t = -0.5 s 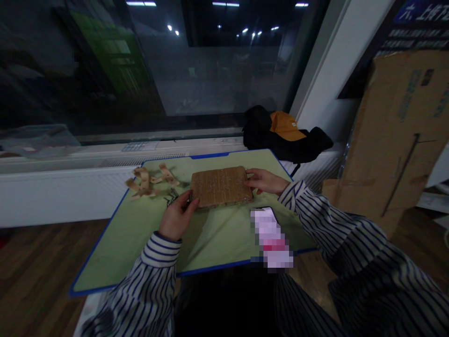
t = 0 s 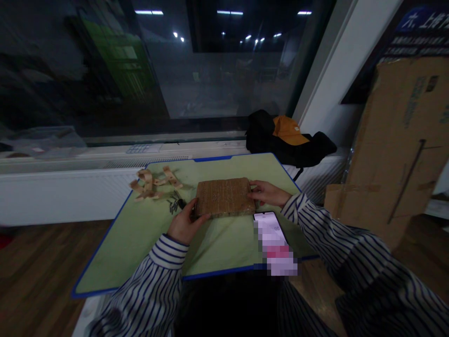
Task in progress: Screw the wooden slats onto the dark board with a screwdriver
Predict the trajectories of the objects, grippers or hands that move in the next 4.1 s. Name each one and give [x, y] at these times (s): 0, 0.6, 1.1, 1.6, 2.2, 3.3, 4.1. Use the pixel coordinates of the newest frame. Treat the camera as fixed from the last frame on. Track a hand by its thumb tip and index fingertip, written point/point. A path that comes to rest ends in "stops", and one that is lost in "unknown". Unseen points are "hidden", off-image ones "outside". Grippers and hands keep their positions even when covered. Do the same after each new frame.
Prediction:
light wooden slat with two holes: [172, 177] [172, 177] [172, 177] [172, 177] [172, 177] [174, 175] [189, 182]
left hand: [207, 213]/[198, 200] [202, 212]/[195, 198] [195, 209]/[188, 200] [171, 199]/[170, 198] [172, 196]/[176, 194] [174, 197]/[176, 193] [184, 185]/[193, 184]
right hand: [246, 194]/[243, 192] [240, 193]/[238, 190] [246, 184]/[244, 179] [229, 177]/[228, 172] [193, 185]/[193, 179] [185, 181]/[184, 175] [206, 200]/[196, 197]

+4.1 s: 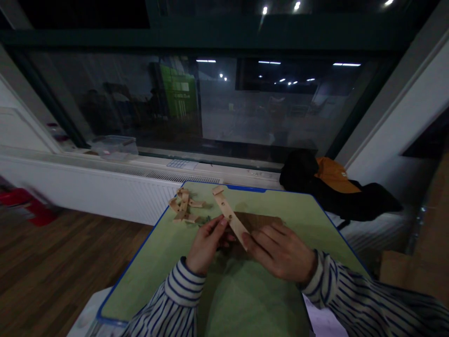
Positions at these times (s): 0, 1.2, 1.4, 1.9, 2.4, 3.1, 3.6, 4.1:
light wooden slat with two holes: [230, 216] [257, 237] [256, 236] [241, 235] [239, 235] [238, 235] [239, 236] [236, 239]
left hand: [228, 221]/[233, 219] [224, 238]/[226, 241] [229, 241]/[232, 241] [249, 269]/[241, 248] [245, 266]/[242, 253] [245, 263]/[243, 253] [244, 264]/[244, 256] [242, 264]/[239, 253]
right hand: [254, 248]/[241, 240] [259, 207]/[252, 200] [259, 207]/[254, 202] [248, 212]/[241, 206] [246, 213]/[239, 207] [246, 215]/[240, 208] [247, 214]/[240, 208] [241, 215]/[235, 210]

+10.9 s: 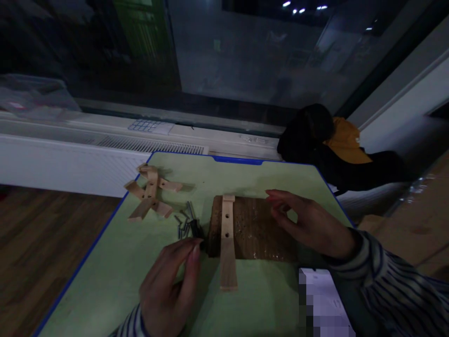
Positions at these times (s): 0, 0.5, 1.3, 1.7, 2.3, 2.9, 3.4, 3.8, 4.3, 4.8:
small metal screw: hidden hidden hidden hidden hidden hidden hidden [181, 220] [178, 221] [227, 241]
left hand: [194, 255]/[200, 245] [165, 247]/[162, 245] [163, 243]/[169, 238] [177, 225]/[179, 226] [185, 216]/[185, 216] [181, 222]/[179, 220] [180, 224]/[182, 222] [178, 226]/[178, 224] [173, 229]/[177, 221] [221, 240]/[224, 235]
right hand: [275, 212]/[266, 193] [289, 231]/[275, 222] [267, 252]/[252, 241] [264, 250]/[249, 239] [262, 244]/[250, 234] [257, 231]/[248, 222] [269, 229]/[257, 221] [277, 231]/[265, 221] [276, 232]/[265, 223] [240, 255]/[228, 235]

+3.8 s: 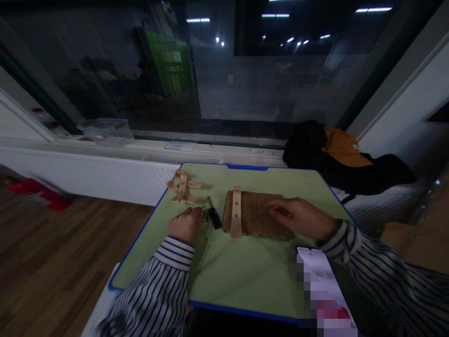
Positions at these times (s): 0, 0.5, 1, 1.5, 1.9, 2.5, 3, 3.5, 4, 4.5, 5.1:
small metal screw: [203, 209] [202, 205] [234, 211] hidden hidden hidden hidden hidden [238, 199] [236, 202] [236, 203]
left hand: [201, 212]/[200, 213] [199, 209]/[200, 206] [231, 211]/[233, 210] [227, 208]/[232, 206] [221, 219]/[236, 210] stops
right hand: [273, 212]/[265, 207] [272, 212]/[265, 208] [242, 217]/[235, 207] [251, 207]/[241, 198] [253, 215]/[238, 209] [248, 213]/[239, 210] [245, 209]/[238, 209] [254, 211]/[241, 203] [243, 202]/[238, 198] [240, 202]/[236, 202] [240, 204]/[236, 205]

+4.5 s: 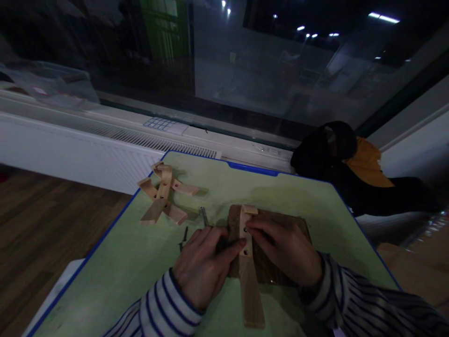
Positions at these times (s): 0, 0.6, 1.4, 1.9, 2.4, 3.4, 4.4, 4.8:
black-handled screwdriver: [205, 220] [205, 220] [205, 220] [205, 220] [208, 238] [210, 251] [294, 205] [270, 204]
left hand: [226, 251]/[247, 241] [225, 251]/[247, 241] [225, 251]/[246, 241] [200, 236]/[203, 232] [213, 260]/[218, 248] [207, 264]/[209, 247] [242, 233]/[233, 228] [245, 235]/[235, 234]
right hand: [253, 229]/[246, 227] [252, 232]/[245, 232] [260, 235]/[250, 227] [284, 253]/[271, 242] [311, 274]/[295, 260] [333, 315]/[307, 285] [294, 209]/[289, 176] [269, 208]/[261, 178]

